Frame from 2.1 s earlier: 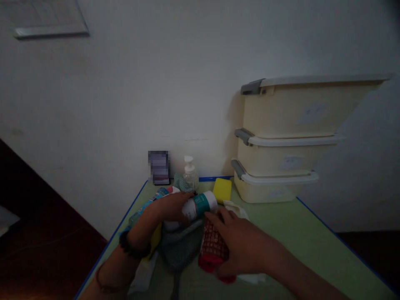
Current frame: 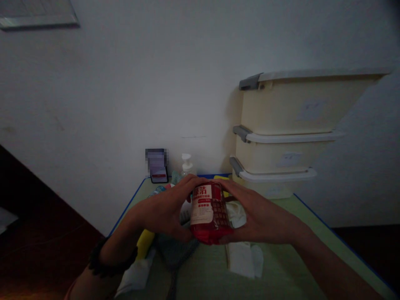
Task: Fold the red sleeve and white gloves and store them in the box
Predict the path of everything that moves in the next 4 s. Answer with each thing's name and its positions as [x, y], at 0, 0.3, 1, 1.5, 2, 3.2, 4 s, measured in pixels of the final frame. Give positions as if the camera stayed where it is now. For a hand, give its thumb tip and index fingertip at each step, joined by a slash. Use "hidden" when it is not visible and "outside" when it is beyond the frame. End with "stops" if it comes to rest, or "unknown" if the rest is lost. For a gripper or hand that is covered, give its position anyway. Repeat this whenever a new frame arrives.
red plastic bag roll: [211, 232] [212, 229] [212, 245] [215, 242] [221, 241] [232, 213] [224, 187]
red patterned paper sleeve: [209, 206] [210, 203] [212, 215] [214, 211] [220, 212] [211, 198] [201, 185]
left hand: [194, 239]/[213, 184] [197, 238]/[212, 181] [198, 246]/[210, 191] [196, 240]/[213, 181] [205, 237]/[215, 184] [208, 213]/[202, 175] [208, 208]/[199, 172]
right hand: [222, 247]/[208, 186] [222, 244]/[210, 182] [223, 258]/[212, 190] [229, 250]/[218, 181] [234, 246]/[219, 185] [226, 227]/[214, 176] [221, 208]/[225, 177]

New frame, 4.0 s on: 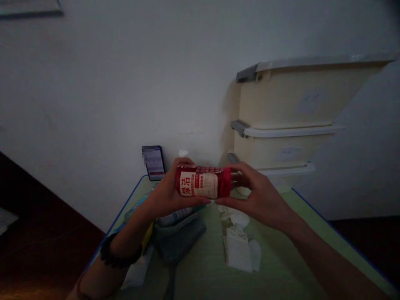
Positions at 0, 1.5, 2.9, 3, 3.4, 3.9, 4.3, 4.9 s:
red plastic bag roll: [222, 182] [225, 199] [234, 208] [234, 207] [232, 209] [229, 205] [224, 210] [220, 208]
red patterned paper sleeve: [198, 182] [199, 191] [209, 208] [209, 208] [203, 210] [204, 205] [197, 211] [196, 216]
left hand: [205, 204]/[195, 168] [204, 212]/[202, 176] [201, 206]/[214, 191] [199, 205]/[216, 191] [203, 233]/[217, 184] [207, 228]/[215, 188] [201, 238]/[209, 195] [200, 248]/[208, 204]
right hand: [217, 204]/[222, 173] [230, 200]/[223, 190] [245, 216]/[228, 195] [245, 213]/[228, 194] [246, 217]/[232, 200] [235, 214]/[227, 196] [230, 223]/[224, 197] [225, 238]/[217, 201]

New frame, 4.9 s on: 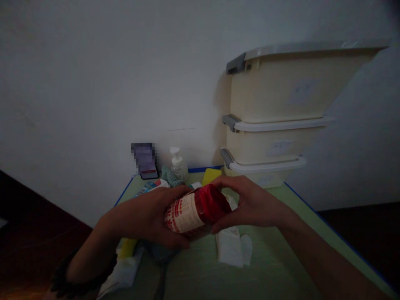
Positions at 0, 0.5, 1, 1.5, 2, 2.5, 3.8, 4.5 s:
red plastic bag roll: [209, 206] [208, 208] [211, 205] [211, 200] [214, 199] [216, 187] [201, 205] [209, 213]
red patterned paper sleeve: [184, 215] [182, 218] [181, 211] [180, 213] [183, 212] [186, 196] [179, 173] [193, 180]
left hand: [189, 248]/[198, 202] [180, 252]/[191, 209] [186, 238]/[199, 194] [177, 246]/[189, 207] [180, 229]/[190, 189] [182, 207]/[184, 168] [179, 171]/[185, 170] [196, 175]/[198, 172]
right hand: [213, 237]/[207, 198] [214, 231]/[199, 197] [215, 222]/[204, 193] [220, 214]/[209, 188] [214, 233]/[202, 175] [210, 194]/[206, 171] [186, 223]/[193, 182] [202, 220]/[201, 202]

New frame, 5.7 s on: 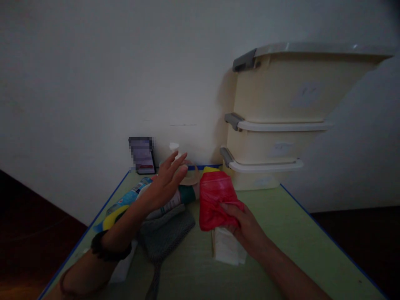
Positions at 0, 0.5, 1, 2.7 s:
red plastic bag roll: [218, 201] [217, 200] [216, 205] [220, 214]
left hand: [184, 167]/[185, 154] [224, 231]/[214, 170] [202, 211]/[190, 187] [161, 203]/[164, 197]
right hand: [219, 203]/[213, 199] [235, 204]/[229, 179] [229, 198]/[217, 187] [225, 204]/[216, 200]

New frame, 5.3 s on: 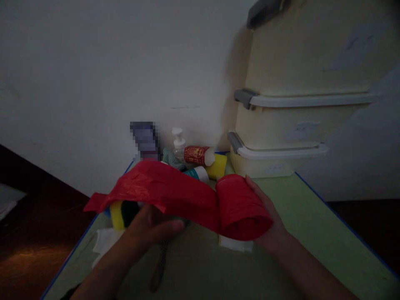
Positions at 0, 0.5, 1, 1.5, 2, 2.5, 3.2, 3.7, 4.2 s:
red plastic bag roll: [241, 208] [217, 213] [204, 211] [215, 219] [208, 215] [212, 230] [204, 226] [213, 221] [204, 216]
right hand: [240, 178]/[230, 182] [225, 194]/[219, 191] [219, 219]/[225, 204] [226, 191]/[220, 192] [221, 205]/[217, 187] [221, 199]/[214, 208] [210, 219]/[208, 198] [220, 200]/[208, 195] [216, 232]/[217, 182]

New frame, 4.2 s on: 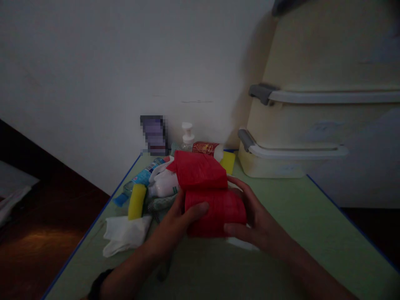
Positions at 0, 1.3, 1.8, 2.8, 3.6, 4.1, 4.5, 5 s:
red plastic bag roll: [214, 212] [218, 217] [214, 213] [227, 210] [227, 209] [235, 232] [225, 219] [230, 190]
left hand: [208, 201]/[201, 182] [211, 207]/[210, 189] [200, 194]/[205, 186] [213, 214]/[215, 194] [198, 205]/[201, 189] [183, 180]/[201, 181] [189, 150]/[204, 146] [188, 124]/[200, 120]
right hand: [227, 228]/[228, 179] [234, 206]/[226, 184] [228, 224]/[226, 181] [224, 237]/[235, 217] [244, 194]/[238, 188] [257, 212]/[242, 197] [248, 205]/[234, 190] [240, 190]/[245, 188]

